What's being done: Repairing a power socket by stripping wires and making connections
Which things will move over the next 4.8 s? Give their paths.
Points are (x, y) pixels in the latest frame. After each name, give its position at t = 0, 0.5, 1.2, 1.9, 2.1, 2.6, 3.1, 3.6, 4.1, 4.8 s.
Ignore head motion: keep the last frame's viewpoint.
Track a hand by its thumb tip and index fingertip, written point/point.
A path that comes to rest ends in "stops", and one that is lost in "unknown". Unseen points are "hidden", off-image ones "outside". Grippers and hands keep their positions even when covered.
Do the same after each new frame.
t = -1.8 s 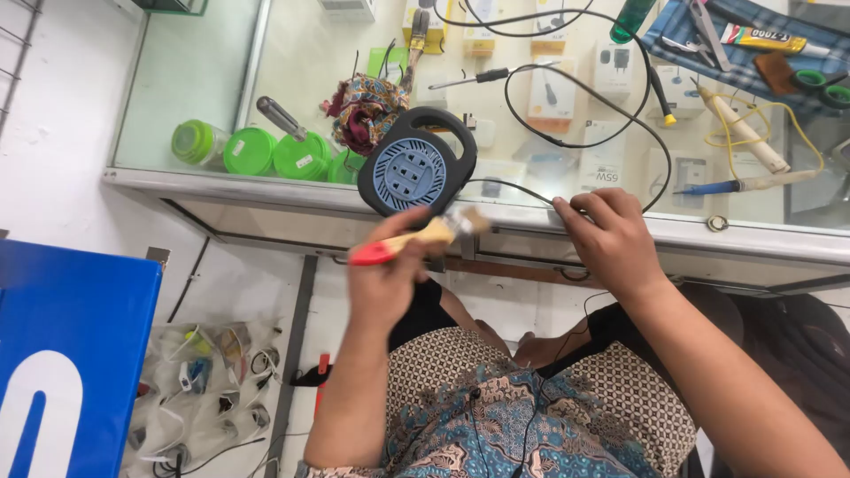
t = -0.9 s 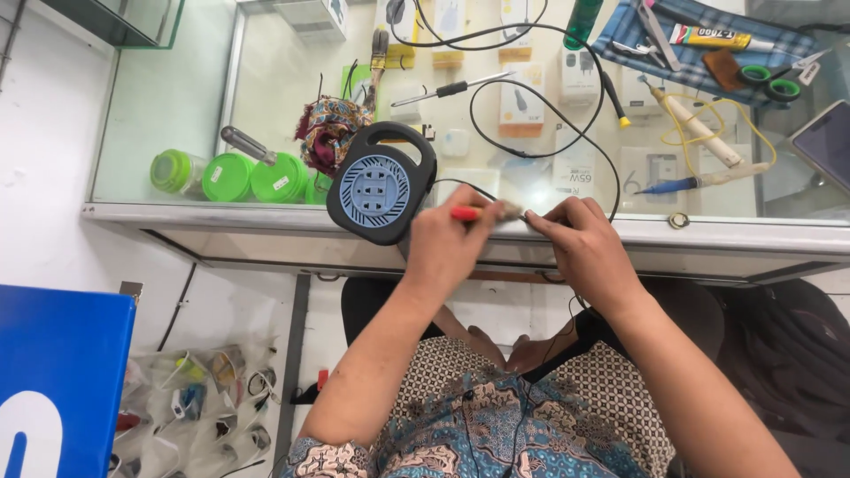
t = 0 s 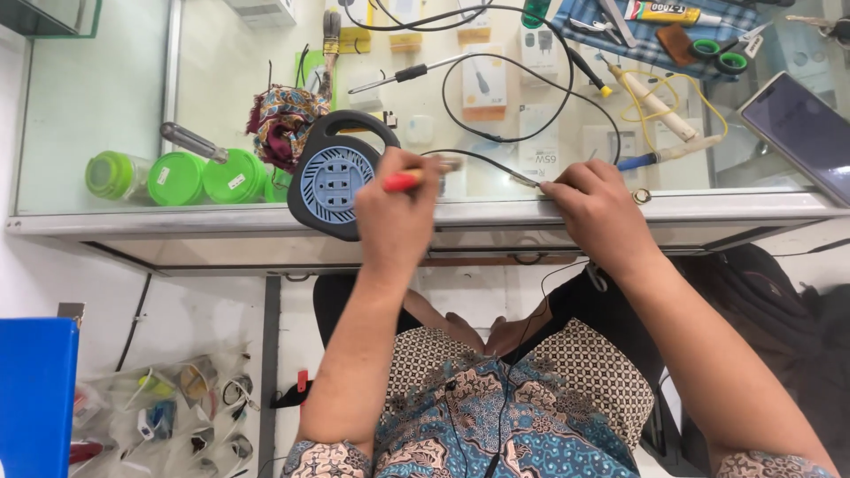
wooden paintbrush with red handle tip: (417, 175) (469, 173) (397, 145) (432, 107) stops
black power cable: (578, 96) (576, 102) (567, 106) (568, 106) (568, 106) (559, 114) (564, 114) (563, 118) (558, 105) (557, 101)
left hand: (440, 159)/(430, 167) (494, 171)/(484, 171) (420, 155)/(406, 133) (510, 178)/(511, 174) (514, 178)/(510, 178) (503, 156)/(502, 156) (505, 161)/(504, 159) (511, 174)/(510, 184) (414, 158)/(415, 155) (285, 111)/(290, 118)
right hand: (557, 187)/(548, 192) (562, 191)/(546, 193) (534, 170)/(522, 180) (546, 173)/(536, 184) (524, 184)/(524, 180) (524, 180)/(519, 180) (530, 174)/(522, 183) (526, 185)/(525, 183) (531, 178)/(527, 170) (549, 179)/(531, 177)

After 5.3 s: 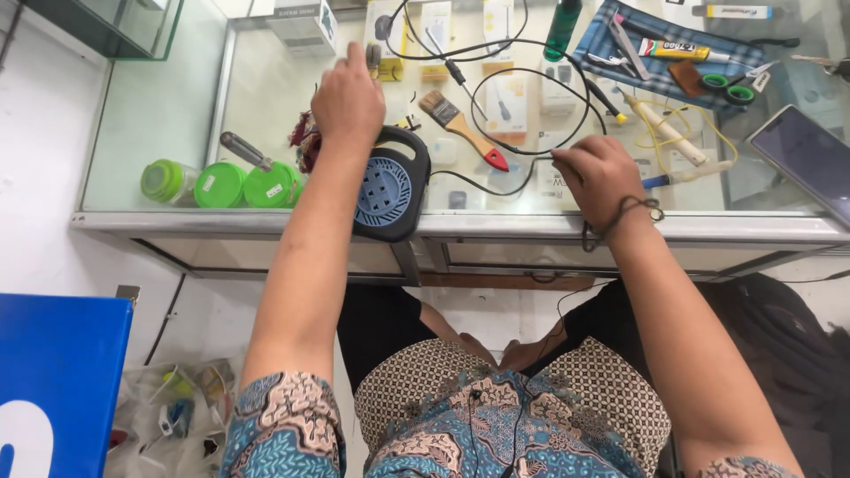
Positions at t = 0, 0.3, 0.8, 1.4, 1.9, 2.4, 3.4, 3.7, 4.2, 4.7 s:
wooden paintbrush with red handle tip: (460, 126) (468, 131) (470, 130) (559, 184) (519, 158) (523, 165) stops
black power cable: (590, 105) (593, 100) (612, 114) (631, 125) (635, 125) (616, 124) (614, 116) stops
left hand: (369, 80)/(359, 59) (450, 131)/(464, 124) (460, 133)/(473, 113) (579, 194)/(567, 187) (532, 167)/(545, 158) (544, 173)/(550, 166) (540, 181)/(542, 172) stops
right hand: (555, 160)/(556, 155) (565, 178)/(561, 174) (606, 195)/(598, 189) (623, 181)/(600, 184) (618, 182)/(607, 176) (589, 173)/(586, 165) (591, 180)/(588, 176) stops

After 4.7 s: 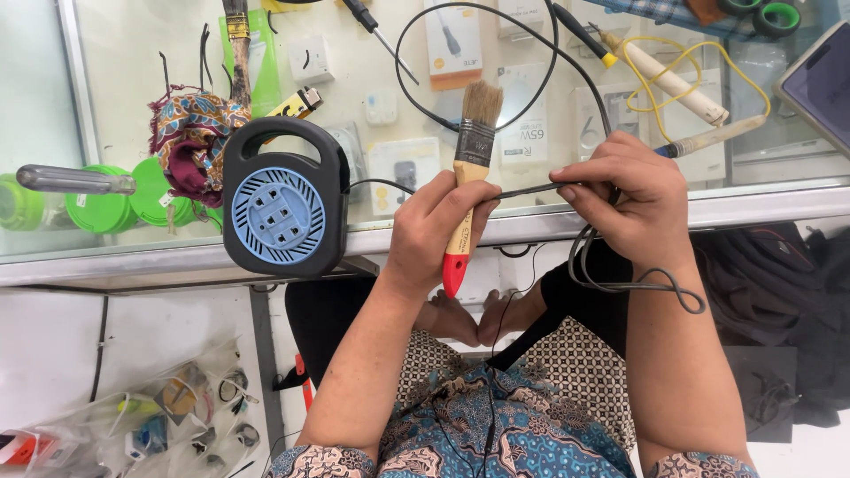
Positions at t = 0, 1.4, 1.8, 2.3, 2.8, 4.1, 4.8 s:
wooden paintbrush with red handle tip: (469, 182) (459, 182) (433, 177) (140, 50) (176, 94) stops
scissors with black and green handles: (765, 12) (765, 12) (765, 12) (765, 12) (765, 12) (536, 106) (367, 235)
black power cable: (595, 90) (592, 93) (573, 77) (562, 69) (582, 92) (589, 110) (456, 180)
left hand: (491, 197)/(493, 189) (482, 192)/(490, 191) (440, 217)/(454, 159) (170, 68)/(165, 39) (330, 37)/(333, 6) (575, 151)/(533, 120) (442, 264)/(412, 235)
right hand: (559, 180)/(556, 175) (552, 181)/(544, 178) (529, 184)/(525, 185) (528, 177)/(523, 174) (514, 209)/(520, 212) (547, 200)/(545, 207) (523, 242)/(496, 223)

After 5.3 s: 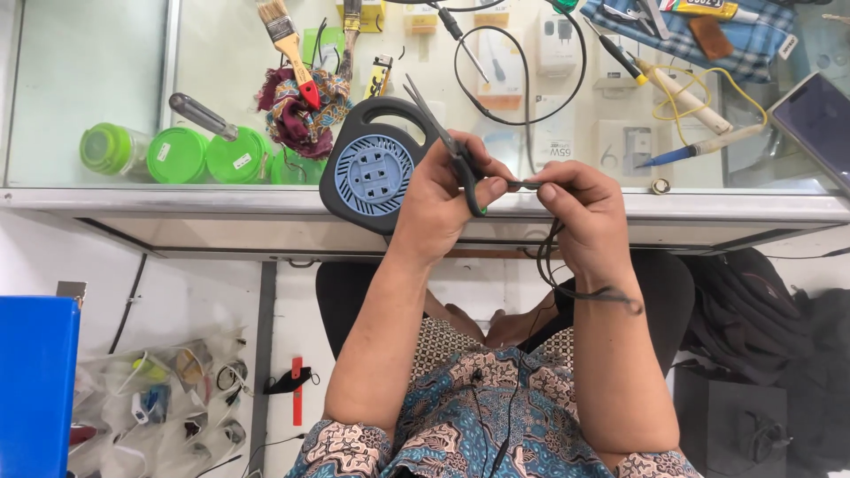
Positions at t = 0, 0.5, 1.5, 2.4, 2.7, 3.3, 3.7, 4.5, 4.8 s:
scissors with black and green handles: (452, 150) (436, 174) (524, 237) (515, 239) (516, 239) (472, 289) (436, 222) (442, 214) (453, 220)
black power cable: (527, 122) (585, 115) (542, 137) (534, 137) (533, 137) (541, 135) (527, 143) (512, 147) (511, 148)
left hand: (509, 182)/(486, 158) (485, 184)/(449, 177) (527, 277)/(522, 245) (501, 271)/(504, 260) (518, 275)/(505, 260) (484, 328)/(475, 320) (490, 237)/(485, 211) (492, 242)/(493, 244) (500, 251)/(497, 259)
right hand: (541, 186)/(533, 174) (554, 180)/(549, 175) (539, 214)/(539, 211) (537, 215)/(535, 209) (534, 216)/(532, 211) (542, 205)/(537, 194) (529, 229)/(522, 222) (535, 254)/(524, 253) (530, 251)/(521, 253)

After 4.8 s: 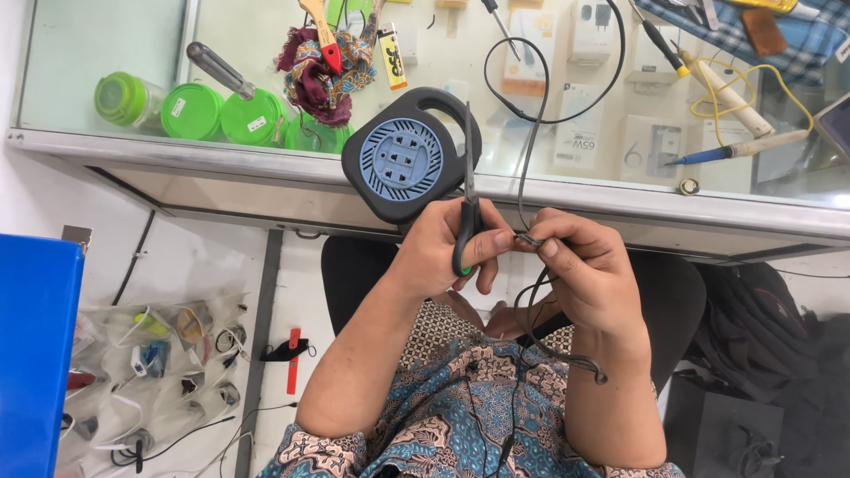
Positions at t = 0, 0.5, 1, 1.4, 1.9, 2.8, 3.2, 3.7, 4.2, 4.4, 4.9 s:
scissors with black and green handles: (469, 199) (456, 189) (465, 177) (473, 173) (466, 171) (448, 196) (455, 190) (455, 274) (425, 256) (404, 230) (450, 187)
black power cable: (537, 130) (538, 129) (563, 127) (560, 127) (564, 126) (552, 129) (549, 137) (549, 134) (552, 133) (559, 135) (616, 128)
left hand: (514, 237)/(509, 245) (508, 235)/(504, 234) (510, 214)/(511, 206) (519, 212)/(519, 205) (515, 207)/(513, 200) (497, 210)/(493, 207) (493, 215)/(491, 208) (480, 296)/(455, 291) (465, 268)/(448, 265) (449, 234)/(427, 183) (499, 203)/(493, 196)
right hand: (544, 240)/(534, 242) (538, 246)/(530, 249) (544, 240)/(532, 233) (546, 243)/(531, 241) (549, 246)/(536, 233) (501, 251)/(493, 237) (487, 226)/(488, 226) (475, 209)/(477, 202) (494, 210)/(489, 211) (492, 221)/(484, 217) (569, 226)/(558, 214)

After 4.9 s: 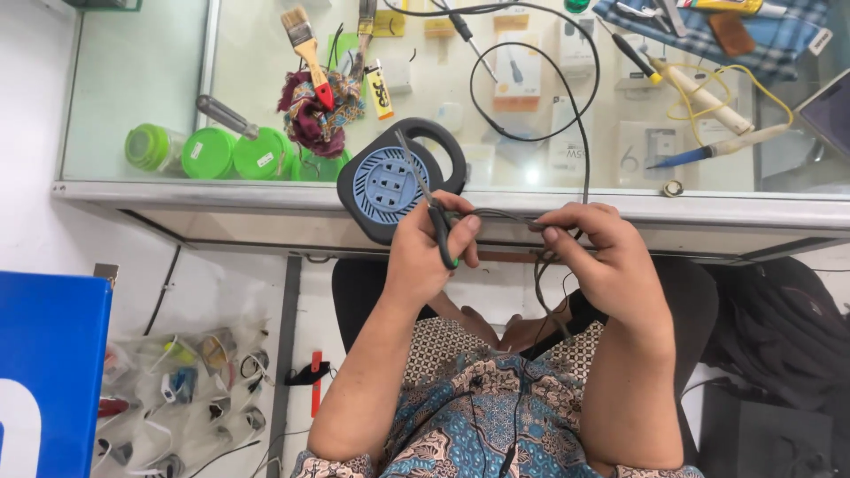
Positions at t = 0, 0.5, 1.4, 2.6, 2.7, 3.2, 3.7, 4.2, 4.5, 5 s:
scissors with black and green handles: (433, 206) (463, 253) (518, 272) (510, 267) (511, 264) (530, 186) (488, 299) (461, 330) (454, 328) (334, 243)
black power cable: (583, 139) (604, 129) (583, 133) (593, 137) (596, 135) (633, 77) (594, 32) (594, 104) stops
left hand: (479, 217)/(475, 212) (518, 274)/(500, 259) (531, 311)/(526, 297) (515, 298)/(515, 287) (521, 294)/(517, 287) (545, 221)/(546, 225) (508, 341)/(498, 329) (472, 369)/(473, 342) (474, 381)/(477, 348) (385, 259)/(358, 241)
right hand: (550, 235)/(538, 224) (576, 226)/(564, 216) (540, 241)/(531, 241) (536, 240)/(521, 246) (535, 235)/(520, 243) (553, 139)/(543, 147) (549, 79)/(537, 82) (676, 173)/(683, 173) (449, 311)/(447, 264) (519, 243)/(523, 220)

